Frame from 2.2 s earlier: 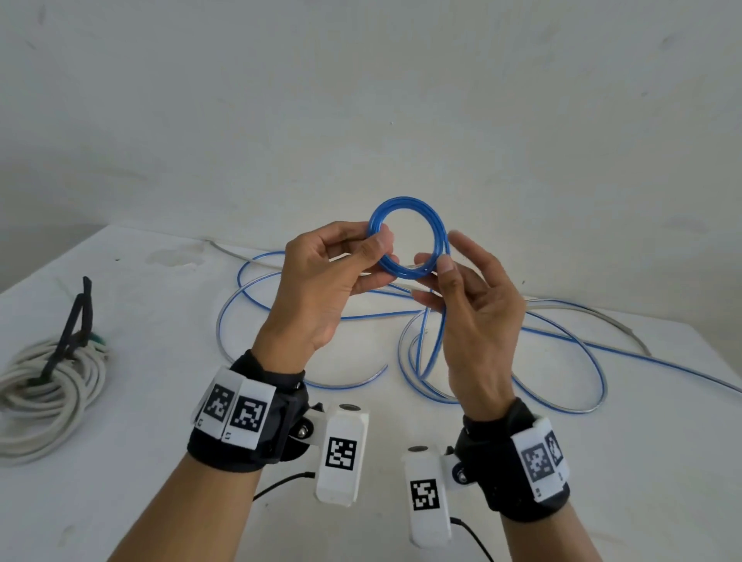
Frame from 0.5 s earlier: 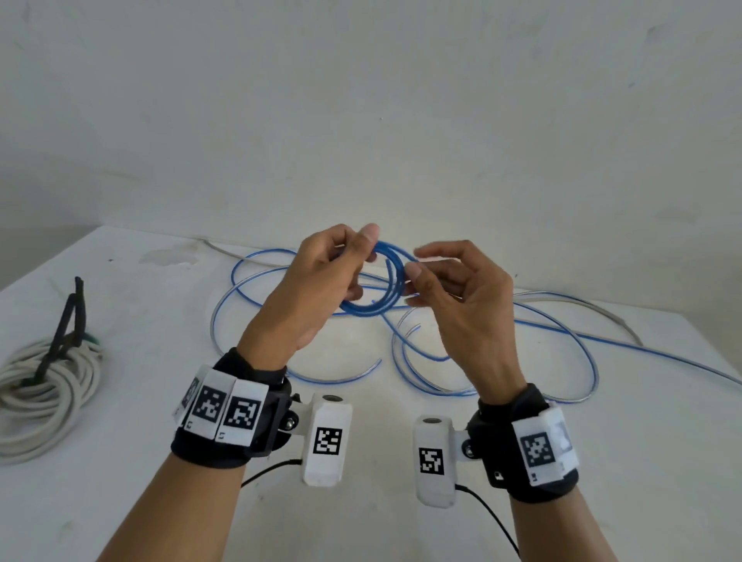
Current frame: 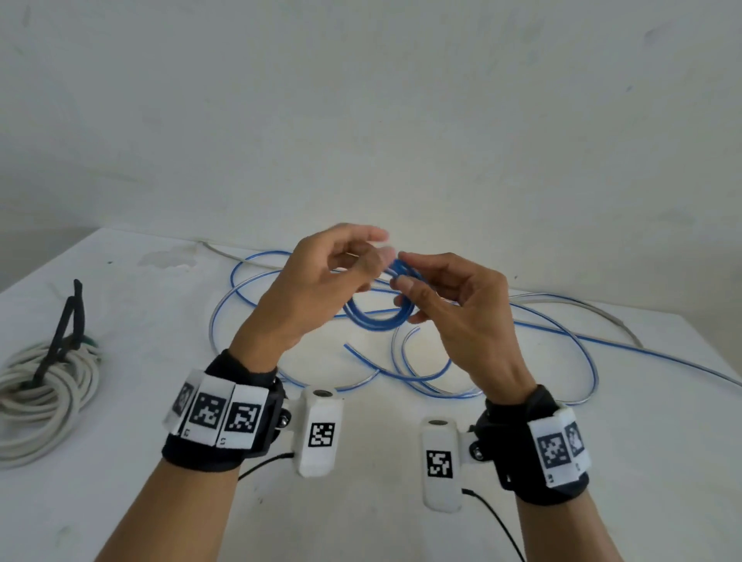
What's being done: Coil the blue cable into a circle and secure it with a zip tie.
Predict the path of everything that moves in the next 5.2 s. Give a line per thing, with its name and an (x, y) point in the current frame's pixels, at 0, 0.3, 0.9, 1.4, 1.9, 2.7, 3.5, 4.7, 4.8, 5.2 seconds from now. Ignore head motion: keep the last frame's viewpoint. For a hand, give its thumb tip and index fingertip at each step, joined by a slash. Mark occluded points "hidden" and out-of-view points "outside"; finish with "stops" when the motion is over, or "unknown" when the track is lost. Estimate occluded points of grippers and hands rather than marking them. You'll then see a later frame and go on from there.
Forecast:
blue cable: (380, 297) (384, 329) (383, 255) (380, 286) (372, 311) (379, 258) (372, 270) (370, 258) (371, 259) (387, 266)
left hand: (391, 252)/(389, 245) (387, 317)/(389, 302) (363, 242)/(363, 239) (366, 234)/(375, 243) (385, 247)/(380, 293) (344, 206)/(368, 235) (352, 214)/(350, 257) (337, 217)/(350, 246) (336, 220)/(349, 246) (348, 219)/(374, 240)
right hand: (402, 279)/(402, 258) (398, 304)/(386, 292) (428, 257)/(428, 233) (414, 263)/(417, 255) (393, 278)/(388, 272) (405, 266)/(414, 242) (421, 265)/(411, 239) (415, 258)/(412, 234) (410, 260)/(415, 247) (423, 258)/(426, 242)

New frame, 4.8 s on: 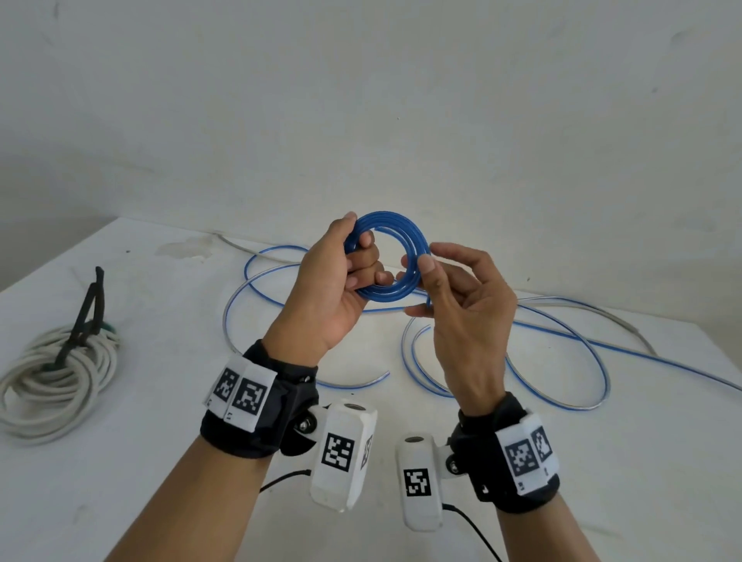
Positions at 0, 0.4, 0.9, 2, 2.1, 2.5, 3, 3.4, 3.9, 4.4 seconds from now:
blue cable: (387, 256) (403, 263) (399, 291) (420, 300) (438, 313) (507, 410) (677, 471) outside outside (718, 550)
left hand: (353, 216)/(366, 242) (365, 215)/(390, 237) (389, 279)/(389, 280) (401, 295)/(404, 282) (416, 310)/(422, 296) (554, 330)/(530, 390) (703, 447)/(706, 463) outside outside outside/(738, 531)
right hand: (427, 258)/(432, 245) (439, 257)/(442, 240) (432, 272)/(420, 255) (447, 298)/(463, 284) (468, 310)/(484, 294) (541, 402)/(570, 394) (728, 472)/outside outside outside outside

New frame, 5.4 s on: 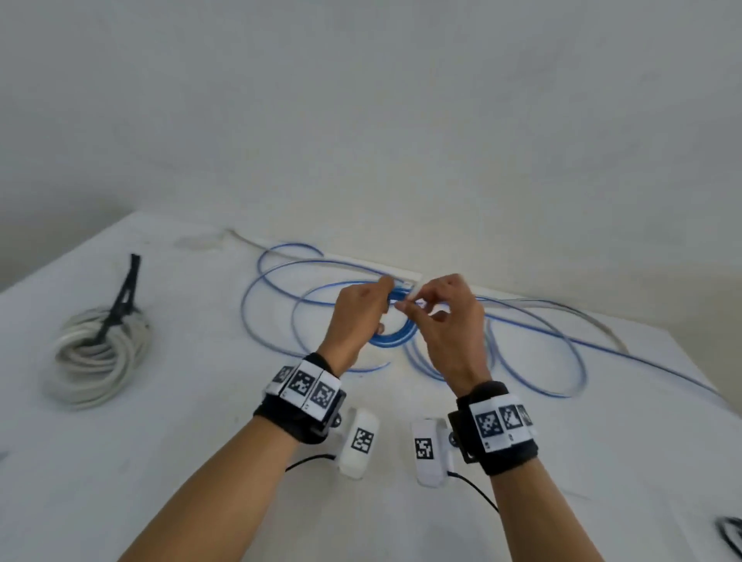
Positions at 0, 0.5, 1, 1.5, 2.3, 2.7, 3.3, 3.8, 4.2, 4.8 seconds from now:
blue cable: (393, 319) (366, 302) (377, 300) (377, 299) (387, 313) (412, 336) (410, 342) (369, 354) (212, 344) (102, 353)
white zip tie: (414, 291) (383, 279) (388, 283) (391, 283) (400, 302) (441, 301) (428, 307) (393, 301) (199, 309) (85, 319)
left hand: (385, 282)/(386, 300) (371, 265)/(384, 273) (374, 263)/(385, 271) (378, 265)/(387, 271) (397, 283)/(404, 288) (425, 300)/(424, 319) (429, 297)/(419, 321) (386, 306)/(378, 324) (199, 317)/(221, 315) (70, 372)/(73, 350)
right hand: (396, 306)/(412, 306) (381, 288)/(378, 292) (389, 293)/(378, 318) (391, 297)/(377, 320) (422, 277)/(409, 292) (467, 273)/(458, 285) (446, 278)/(429, 286) (405, 276)/(390, 286) (189, 259)/(211, 278) (114, 360)/(132, 359)

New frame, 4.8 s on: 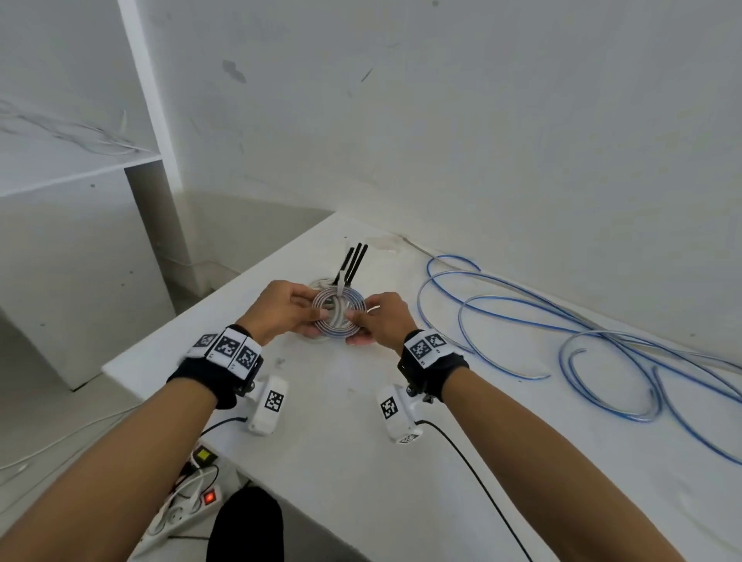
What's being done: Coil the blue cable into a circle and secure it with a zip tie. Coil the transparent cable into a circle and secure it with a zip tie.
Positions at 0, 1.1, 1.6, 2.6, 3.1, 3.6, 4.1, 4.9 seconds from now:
blue cable: (339, 311) (372, 330) stops
white zip tie: (340, 284) hidden hidden hidden hidden (406, 319) (406, 319) hidden
transparent cable with blue stripe: (493, 298) (493, 298) (508, 286) (626, 188) (554, 212) (567, 255) (584, 275) (559, 297)
left hand: (324, 318)/(322, 304) (413, 302)/(403, 296) (520, 290)/(509, 299) (496, 199)/(485, 228) (468, 206)/(471, 232) (502, 234)/(511, 256) (533, 255)/(539, 260) (554, 290)/(554, 286)
right hand: (345, 317)/(356, 320) (451, 333)/(471, 322) (505, 316)/(507, 314) (699, 236)/(677, 234) (571, 303)/(609, 288) (556, 287)/(541, 289) (571, 288)/(576, 274) (576, 287)/(574, 270)

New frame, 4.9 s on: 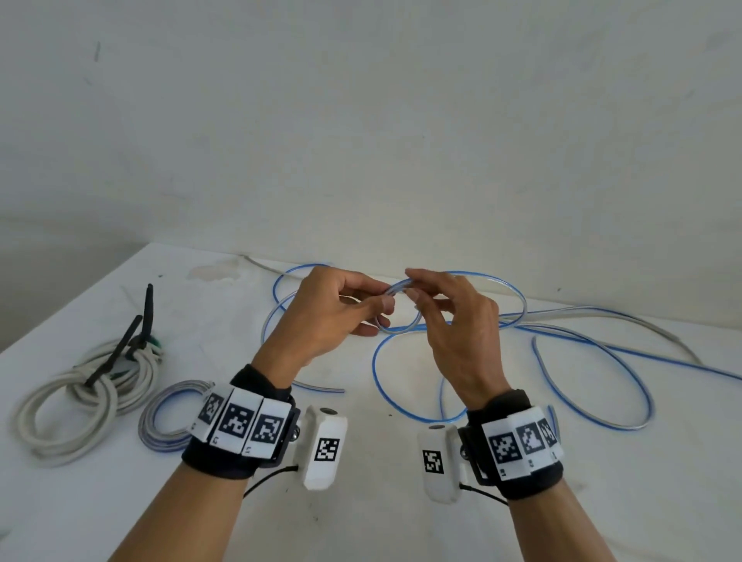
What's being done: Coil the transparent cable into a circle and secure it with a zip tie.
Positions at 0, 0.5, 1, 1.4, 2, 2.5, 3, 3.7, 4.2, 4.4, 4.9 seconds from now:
transparent cable with blue stripe: (406, 301) (388, 288) (399, 281) (388, 299) (377, 309) (379, 308) (377, 278) (375, 317) (352, 272) (353, 268) (374, 264)
left hand: (390, 300)/(392, 292) (370, 276)/(377, 271) (383, 276)/(388, 260) (376, 290)/(380, 285) (369, 296)/(373, 294) (371, 292)/(372, 286) (359, 260)/(362, 257) (368, 249)/(381, 293) (330, 229)/(319, 262) (324, 229)/(318, 262) (335, 224)/(356, 261)
right hand: (415, 289)/(406, 268) (423, 282)/(414, 266) (418, 278)/(416, 265) (418, 286)/(405, 269) (442, 280)/(418, 275) (426, 285)/(406, 281) (410, 278)/(408, 269) (394, 291)/(387, 281) (407, 276)/(399, 273) (383, 283)/(383, 280) (406, 271)/(410, 262)

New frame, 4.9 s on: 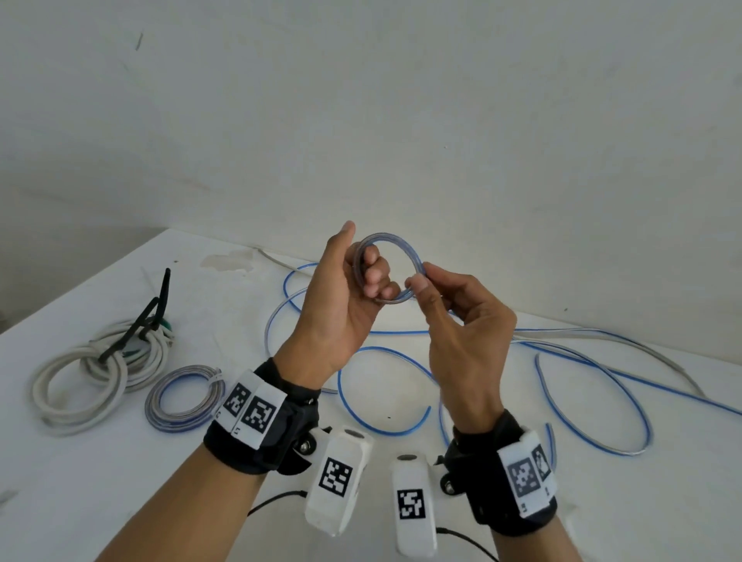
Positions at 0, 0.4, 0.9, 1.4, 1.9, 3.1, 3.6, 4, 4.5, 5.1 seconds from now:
transparent cable with blue stripe: (387, 268) (387, 316) (385, 287) (421, 272) (408, 248) (397, 275) (409, 264) (419, 262) (409, 320) (417, 272)
left hand: (354, 226)/(372, 263) (393, 260)/(393, 308) (374, 233)/(381, 273) (395, 269)/(406, 271) (382, 248)/(387, 247) (376, 258)/(380, 259) (385, 249)/(385, 252) (396, 256)/(396, 263) (399, 300)/(398, 301) (388, 238)/(398, 251)
right hand: (419, 278)/(424, 269) (416, 300)/(410, 292) (423, 282)/(423, 265) (456, 269)/(460, 252) (441, 271)/(452, 259) (427, 277)/(431, 260) (449, 271)/(451, 258) (455, 272)/(456, 262) (432, 293)/(423, 285) (452, 274)/(448, 252)

